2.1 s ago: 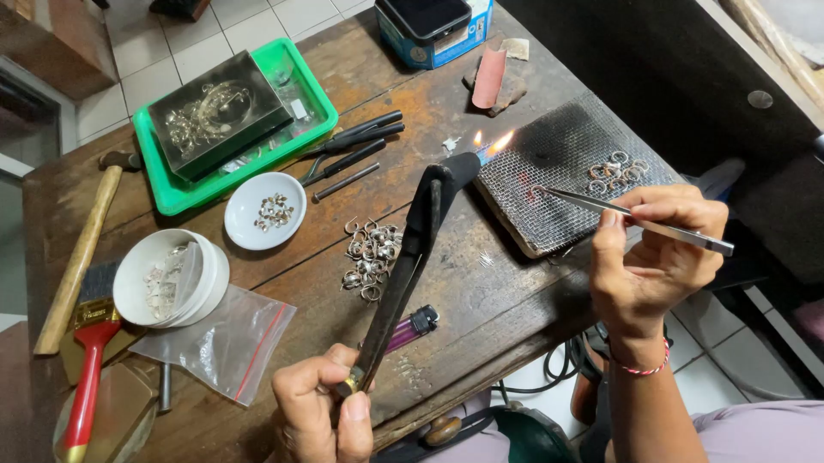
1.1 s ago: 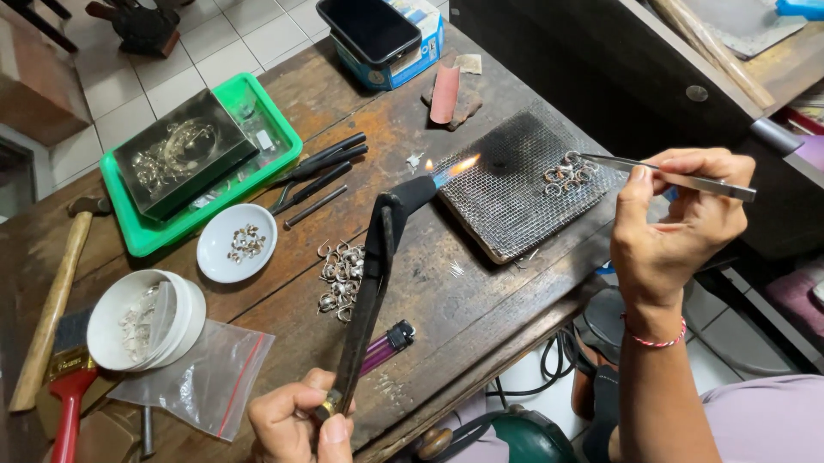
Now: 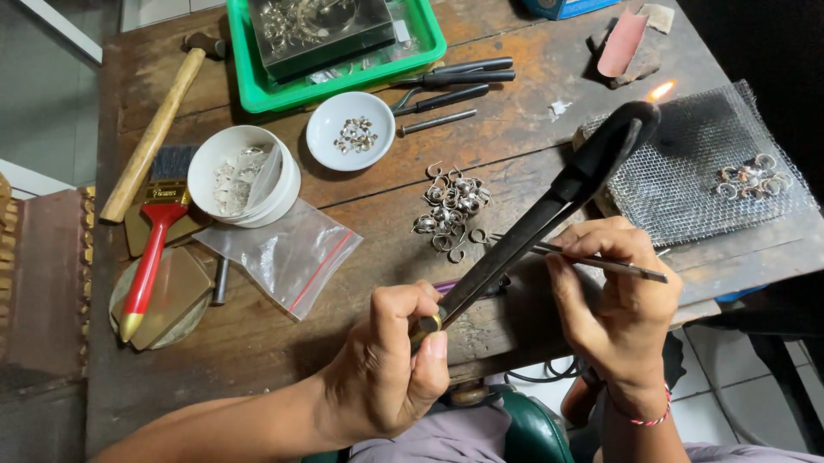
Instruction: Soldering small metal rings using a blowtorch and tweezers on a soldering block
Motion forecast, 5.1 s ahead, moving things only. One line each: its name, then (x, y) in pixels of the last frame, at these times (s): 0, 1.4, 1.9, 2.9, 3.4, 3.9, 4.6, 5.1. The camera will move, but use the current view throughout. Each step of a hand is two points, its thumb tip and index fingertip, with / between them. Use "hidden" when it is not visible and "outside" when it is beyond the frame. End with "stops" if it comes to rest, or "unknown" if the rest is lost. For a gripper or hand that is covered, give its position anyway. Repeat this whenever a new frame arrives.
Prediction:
black blowtorch: (538, 221) (548, 266) (521, 251) (526, 249) (548, 266) (542, 267) (530, 264) (527, 251)
steel tweezers: (586, 258) outside (795, 254) outside outside (804, 262) stops
small silver ring: (479, 237) (660, 183) stops
left hand: (438, 346)/(430, 317) (450, 353)/(434, 326) (441, 343)/(425, 320) (441, 353)/(427, 315) (443, 361)/(434, 324) (445, 357)/(432, 323) (436, 355)/(425, 321) (441, 348)/(427, 322)
right hand: (557, 257)/(575, 253) (811, 242)/outside (771, 236)/(801, 258) (810, 241)/outside (808, 244)/outside (783, 245)/outside (788, 252)/outside (779, 249)/outside

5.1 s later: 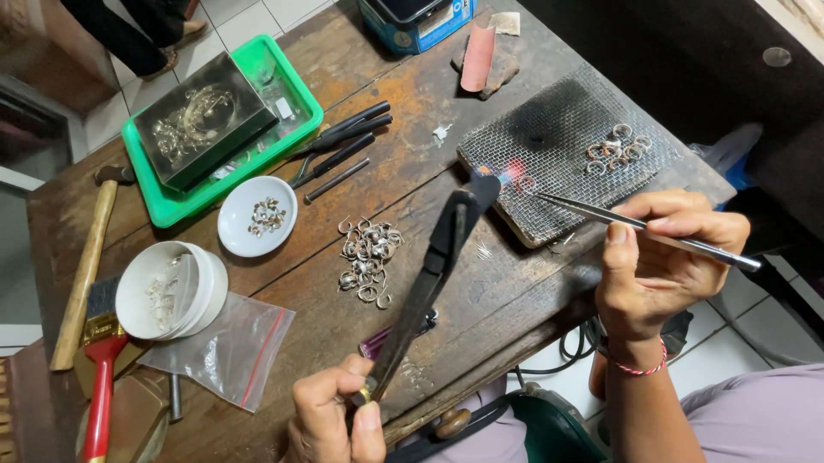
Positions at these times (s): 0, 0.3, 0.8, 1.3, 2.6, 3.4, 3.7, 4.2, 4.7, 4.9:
black blowtorch: (429, 283) (441, 289) (448, 288) (446, 285) (447, 287) (419, 283) (454, 290) (444, 285) (455, 290) (426, 278)

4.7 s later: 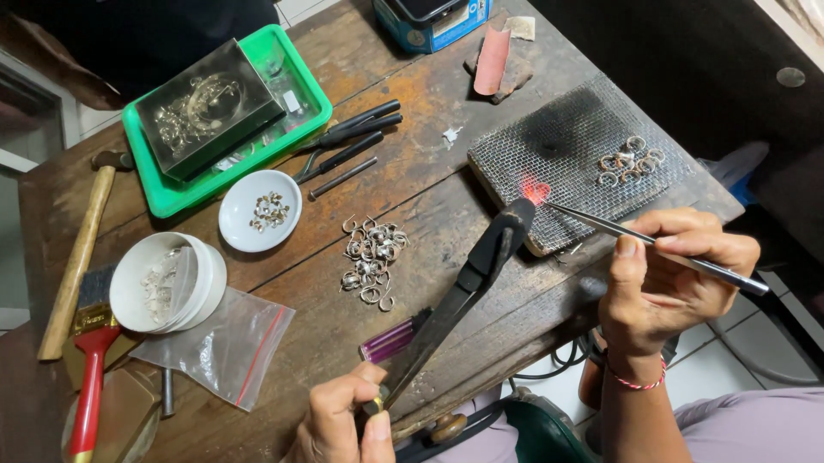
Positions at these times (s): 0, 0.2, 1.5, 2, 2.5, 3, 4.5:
black blowtorch: (461, 296) (432, 282) (462, 290) (457, 291) (471, 295) (441, 282) (451, 285)
steel tweezers: (657, 246) (655, 245) (658, 246) (654, 245) (649, 245) (656, 246) (623, 282)
left hand: (379, 412)/(363, 385) (364, 408)/(346, 385) (381, 409)/(367, 378) (374, 414)/(359, 382) (384, 413)/(371, 382) (366, 406)/(351, 381) (369, 421)/(355, 388)
right hand: (639, 236)/(676, 248) (638, 235)/(674, 248) (637, 232)/(672, 248) (634, 234)/(671, 248) (631, 235)/(669, 250) (638, 233)/(677, 252) (594, 268)/(644, 283)

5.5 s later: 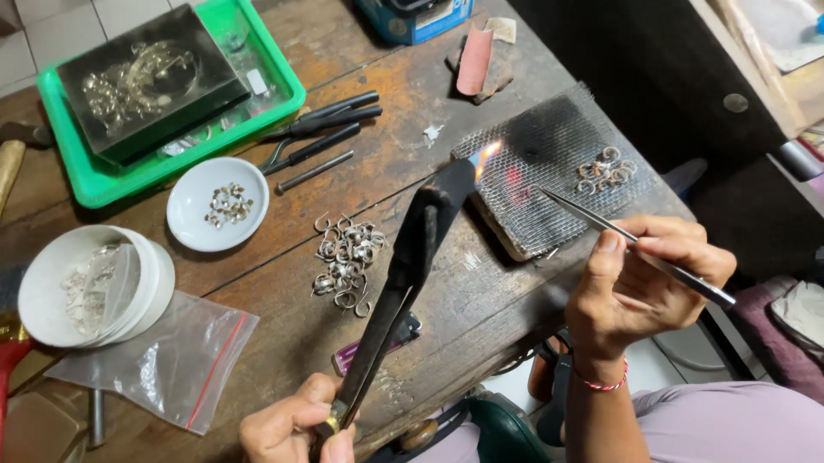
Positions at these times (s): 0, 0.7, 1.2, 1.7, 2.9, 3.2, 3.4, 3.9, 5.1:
black blowtorch: (399, 289) (406, 286) (411, 284) (409, 284) (401, 278) (386, 278) (386, 278) (380, 278) (374, 282)
steel tweezers: (639, 244) (696, 204) (555, 303) (432, 314) (447, 334) (601, 233) (559, 258) (660, 276) (668, 216)
small silver ring: (533, 193) (600, 153) hidden hidden hidden hidden hidden hidden hidden
small silver ring: (362, 307) (362, 307) (362, 307) (359, 303) (356, 311) (532, 159) (516, 178) (553, 188) (546, 177)
right hand: (620, 228)/(654, 248) (686, 192)/(704, 212) (539, 296)/(577, 308) (421, 312)/(433, 308) (434, 339)/(444, 337) (600, 231)/(585, 249) (561, 267)/(553, 266) (624, 251)/(632, 263) (632, 212)/(675, 214)

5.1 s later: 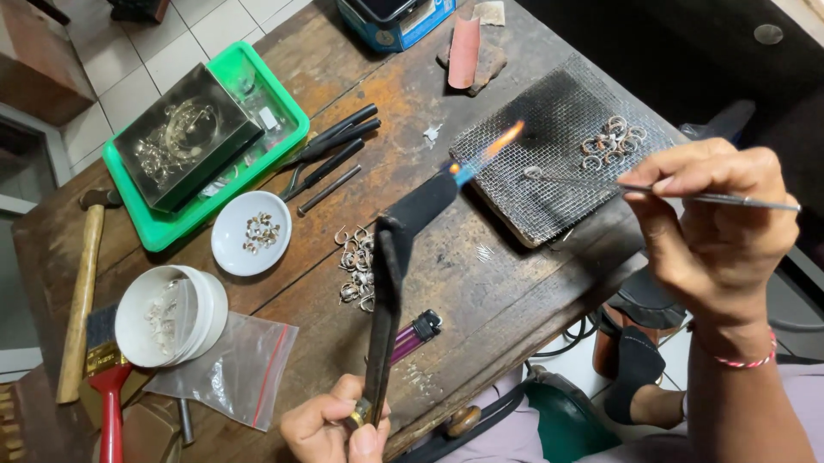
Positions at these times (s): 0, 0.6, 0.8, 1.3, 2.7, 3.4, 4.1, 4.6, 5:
black blowtorch: (388, 293) (408, 300) (391, 300) (398, 281) (434, 272) (459, 282) (468, 282) stops
steel tweezers: (669, 193) (667, 242) (550, 294) (520, 348) (668, 220) (651, 222) stops
purple lighter: (407, 338) (407, 338) (407, 338) (407, 338) hidden (358, 371) stops
small silver ring: (533, 172) (521, 191) (521, 192) (528, 184) stops
left hand: (370, 429)/(342, 412) (371, 426)/(349, 407) (364, 436)/(337, 414) (366, 394)/(391, 386) (370, 411)/(348, 375) (381, 419)/(367, 385) (385, 418)/(375, 385) (387, 410)/(373, 385) (393, 408)/(379, 380)
right hand: (632, 193)/(675, 190) (645, 240)/(677, 248) (526, 326)/(519, 307) (500, 343)/(492, 295) (640, 210)/(686, 217) (620, 214)/(660, 219) (622, 211)/(663, 216) stops

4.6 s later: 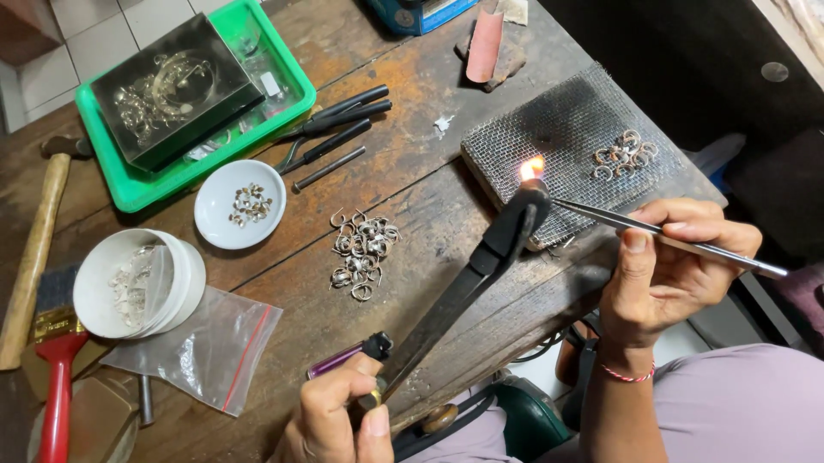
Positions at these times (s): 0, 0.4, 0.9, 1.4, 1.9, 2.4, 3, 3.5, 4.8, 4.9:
right hand: (643, 224)/(679, 234) (640, 224)/(677, 233) (639, 222)/(673, 233) stops

